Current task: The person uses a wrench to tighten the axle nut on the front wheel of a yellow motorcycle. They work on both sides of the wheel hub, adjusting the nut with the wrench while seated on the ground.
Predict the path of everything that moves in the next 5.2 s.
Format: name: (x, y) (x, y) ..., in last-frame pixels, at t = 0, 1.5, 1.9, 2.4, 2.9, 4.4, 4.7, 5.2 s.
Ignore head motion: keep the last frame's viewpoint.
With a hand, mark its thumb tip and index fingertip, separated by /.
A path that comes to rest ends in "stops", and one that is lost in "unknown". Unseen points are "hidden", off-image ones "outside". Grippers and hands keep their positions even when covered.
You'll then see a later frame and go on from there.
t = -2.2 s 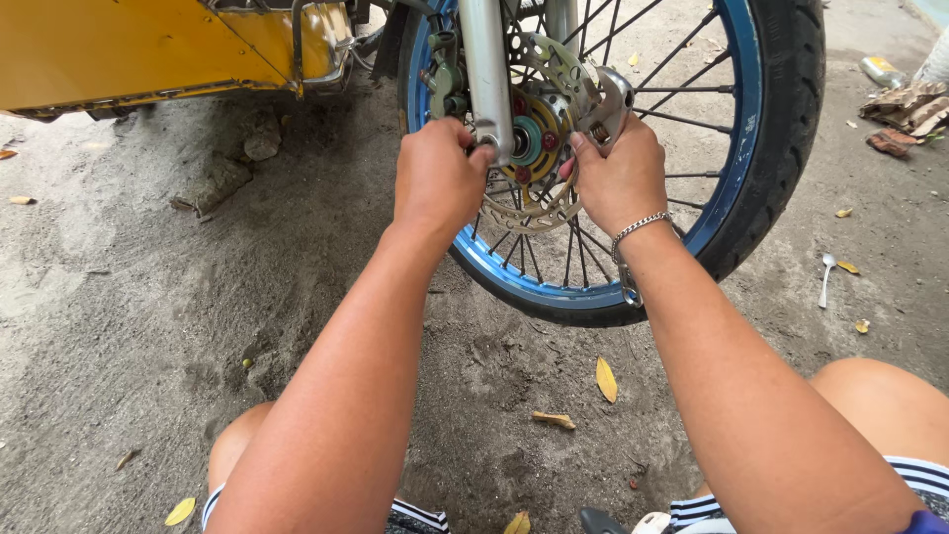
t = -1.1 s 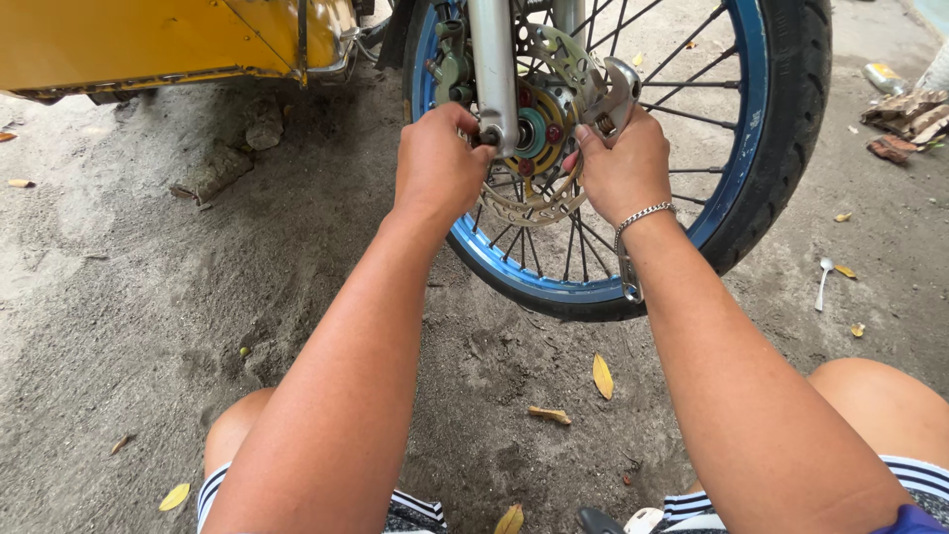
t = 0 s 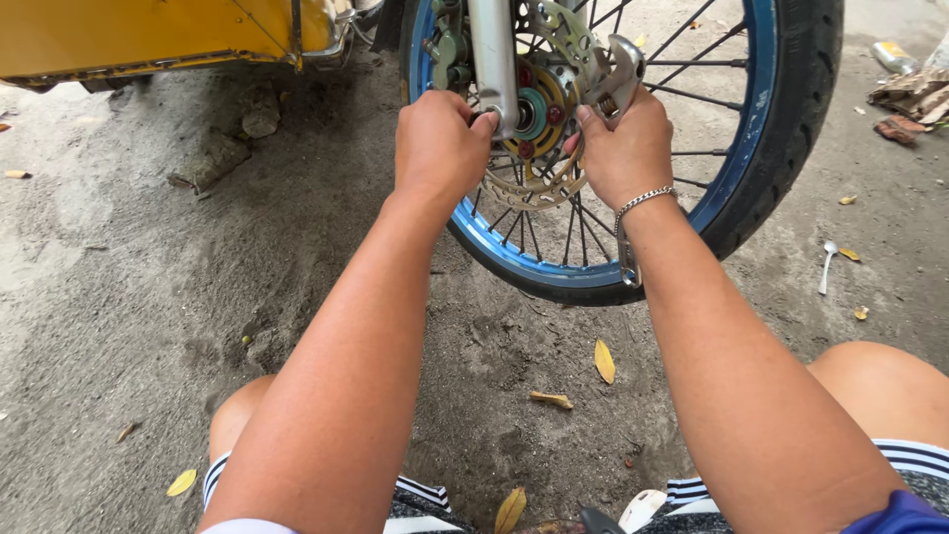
left hand: (492, 127)/(471, 131) (492, 123)/(468, 110) (491, 114)/(472, 135) (491, 109)/(468, 130) (492, 114)/(469, 129) (491, 118)/(480, 138) (494, 120)/(478, 119) (496, 116)/(484, 134)

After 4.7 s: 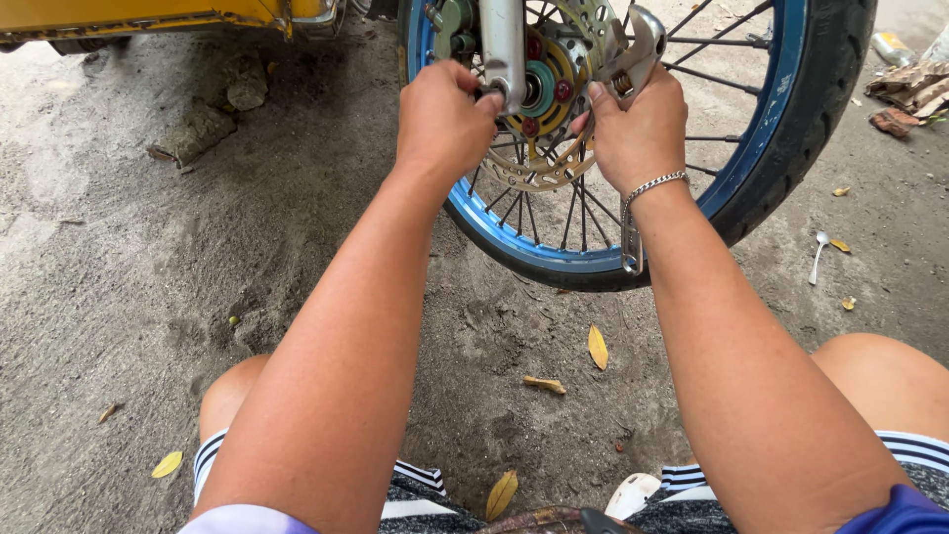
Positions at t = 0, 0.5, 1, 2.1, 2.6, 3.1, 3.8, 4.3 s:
left hand: (497, 96)/(479, 95) (498, 92)/(485, 112) (508, 96)/(478, 75) (501, 92)/(484, 95) (501, 102)/(483, 79) (501, 99)/(486, 114) (506, 99)/(480, 73) (501, 100)/(480, 97)

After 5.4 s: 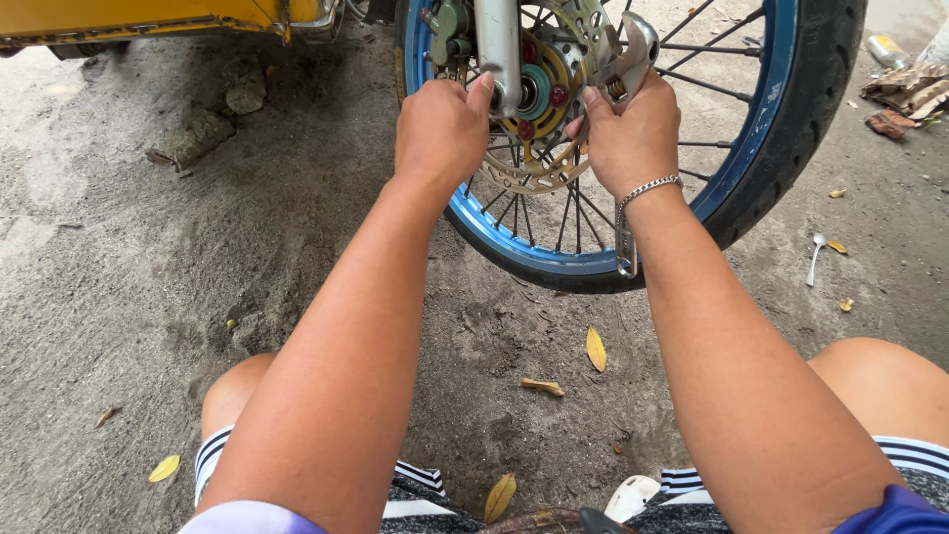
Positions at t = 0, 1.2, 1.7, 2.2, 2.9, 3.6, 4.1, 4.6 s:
left hand: (489, 79)/(470, 129) (496, 94)/(469, 110) (494, 94)/(471, 119) (497, 101)/(472, 123) (500, 101)/(476, 91) (501, 99)/(473, 100) (506, 94)/(472, 80) (505, 96)/(476, 74)

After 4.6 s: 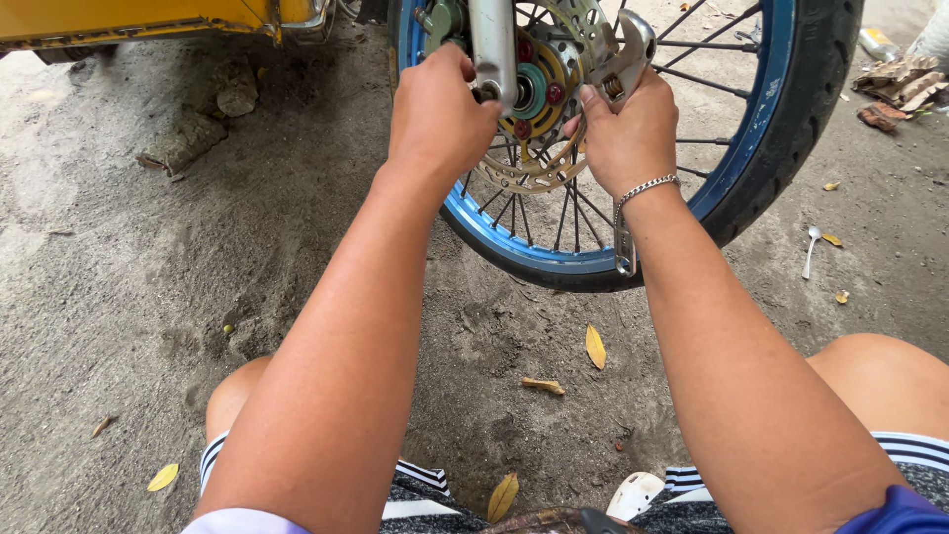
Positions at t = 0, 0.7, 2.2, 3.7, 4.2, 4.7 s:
left hand: (500, 96)/(471, 73) (492, 93)/(471, 119) (496, 93)/(470, 81) (510, 80)/(480, 67) (508, 91)/(480, 85) (498, 100)/(478, 81)

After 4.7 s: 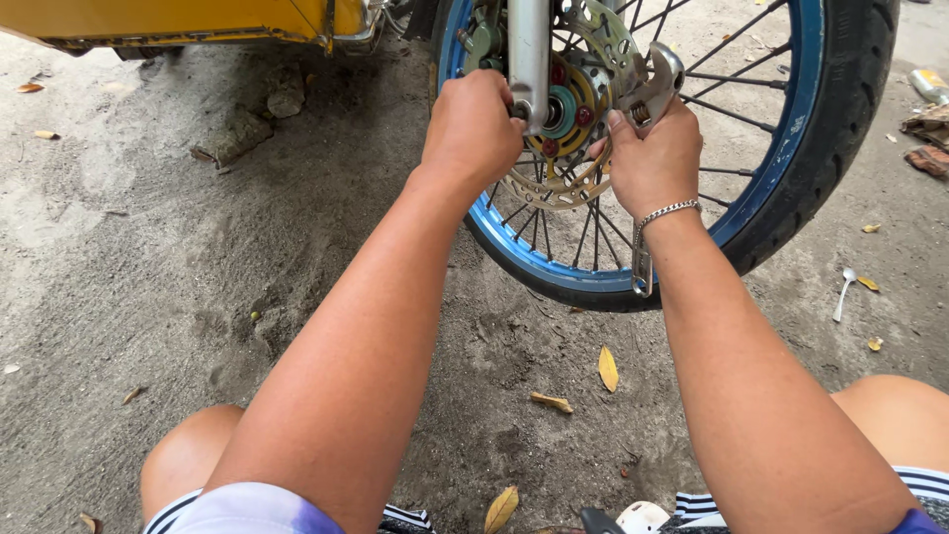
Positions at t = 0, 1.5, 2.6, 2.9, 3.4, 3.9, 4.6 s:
left hand: (524, 120)/(507, 102) (530, 117)/(504, 126) (525, 112)/(503, 112) (525, 114)/(500, 127) (525, 120)/(503, 107) (522, 117)/(502, 104) (524, 98)/(507, 133)

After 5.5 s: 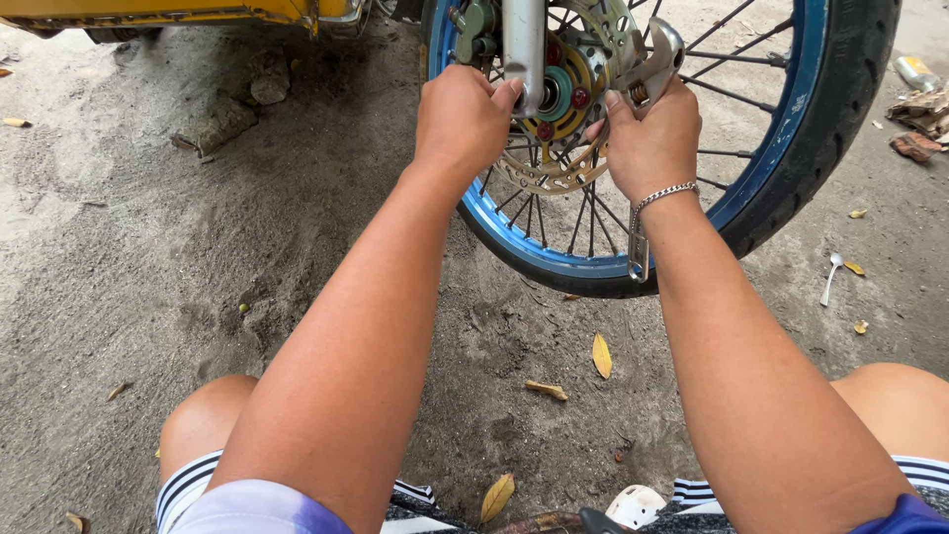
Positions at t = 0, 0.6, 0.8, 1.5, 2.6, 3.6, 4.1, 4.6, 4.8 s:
left hand: (516, 91)/(495, 114) (527, 94)/(492, 70) (518, 93)/(491, 109) (524, 90)/(498, 81) (527, 100)/(494, 74) (523, 97)/(498, 90) (518, 98)/(497, 110) (517, 94)/(493, 107) (521, 96)/(497, 82)

